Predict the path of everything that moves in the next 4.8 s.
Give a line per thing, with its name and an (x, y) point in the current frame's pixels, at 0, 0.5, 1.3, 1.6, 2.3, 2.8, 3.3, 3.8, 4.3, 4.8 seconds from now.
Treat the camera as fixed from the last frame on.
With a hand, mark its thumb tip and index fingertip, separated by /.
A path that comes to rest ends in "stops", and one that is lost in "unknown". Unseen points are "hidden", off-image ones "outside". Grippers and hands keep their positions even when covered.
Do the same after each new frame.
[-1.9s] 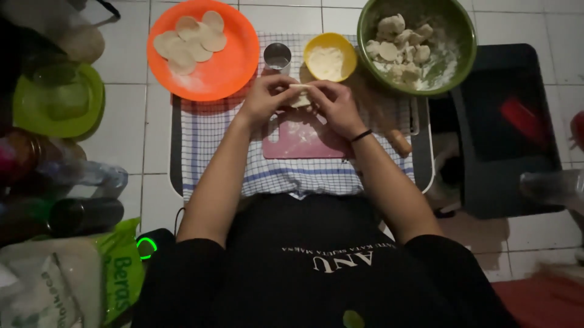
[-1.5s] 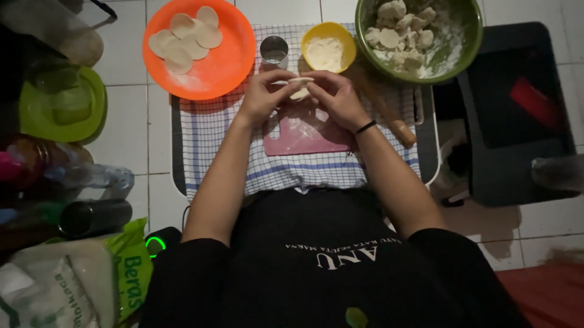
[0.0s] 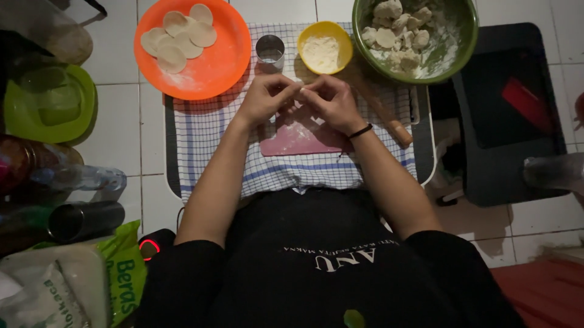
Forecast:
flat piece of dough: (301, 90) (301, 91) (304, 91) (301, 90) (302, 89) (305, 90) (309, 89) (309, 86) (313, 83) (303, 88)
left hand: (297, 88)/(298, 89) (297, 87)/(299, 87) (298, 87)/(297, 83) (307, 97)/(305, 84) (302, 101)/(303, 94) (301, 94)/(306, 97) (303, 92)/(305, 98) (300, 87)/(304, 90) (299, 87)/(298, 81) (296, 85)/(295, 85)
right hand: (301, 94)/(303, 90) (302, 93)/(303, 90) (301, 95)/(303, 79) (307, 89)/(306, 89) (309, 87)/(309, 87) (314, 82)/(314, 86) (306, 93)/(306, 93) (301, 94)/(303, 84) (305, 89)/(312, 66) (291, 104)/(299, 78)

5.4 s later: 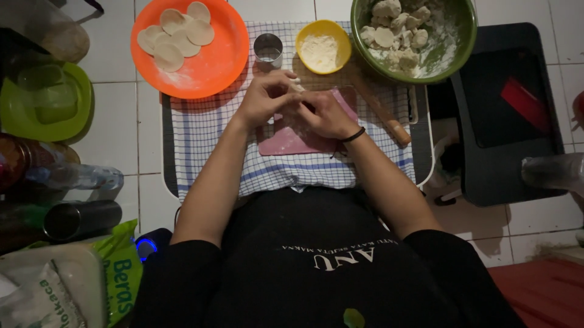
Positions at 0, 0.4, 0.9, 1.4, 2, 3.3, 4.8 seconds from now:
left hand: (302, 98)/(298, 92) (296, 91)/(293, 88) (295, 89)/(289, 84) (296, 86)/(298, 89) (296, 83)/(294, 82) (302, 95)/(299, 88) (296, 92)/(290, 87)
right hand: (294, 106)/(297, 112) (291, 104)/(298, 112) (293, 99)/(298, 111) (295, 97)/(304, 112) (293, 98)/(303, 111) (297, 101)/(302, 108) (300, 91)/(301, 105)

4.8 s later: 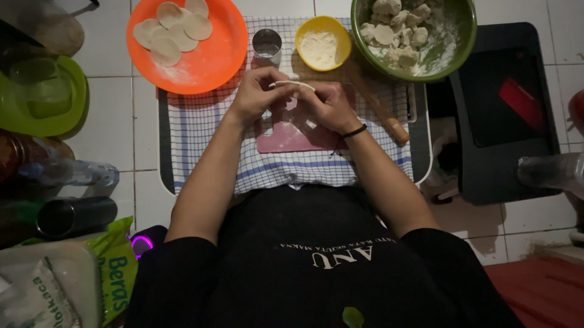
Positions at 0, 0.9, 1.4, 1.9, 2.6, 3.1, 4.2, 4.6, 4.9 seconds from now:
left hand: (295, 90)/(289, 84) (287, 80)/(288, 73) (294, 83)/(291, 84) (287, 77)/(288, 77) (295, 84)/(298, 86) (286, 73)/(293, 83) (294, 83)/(299, 75) (294, 77)/(296, 72) (296, 83)/(296, 81)
right hand: (299, 88)/(300, 103) (295, 96)/(292, 99) (293, 94)/(306, 112) (297, 87)/(294, 75) (305, 82)/(305, 77) (299, 86)/(296, 73) (302, 87)/(304, 75) (302, 83)/(301, 77) (302, 85)/(302, 82)

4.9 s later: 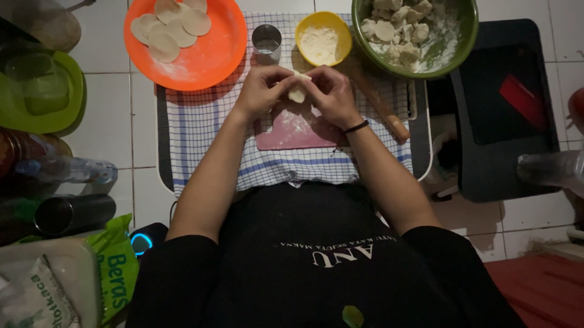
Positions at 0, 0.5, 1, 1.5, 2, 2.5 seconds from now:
left hand: (296, 79)/(297, 77) (295, 72)/(296, 72) (291, 74)/(294, 68) (295, 80)/(295, 70) (296, 92)/(296, 77) (298, 80)/(299, 73)
right hand: (302, 81)/(302, 78) (302, 83)/(302, 72) (302, 82)/(299, 72) (296, 89)/(298, 66) (303, 84)/(298, 79) (303, 80)/(300, 85)

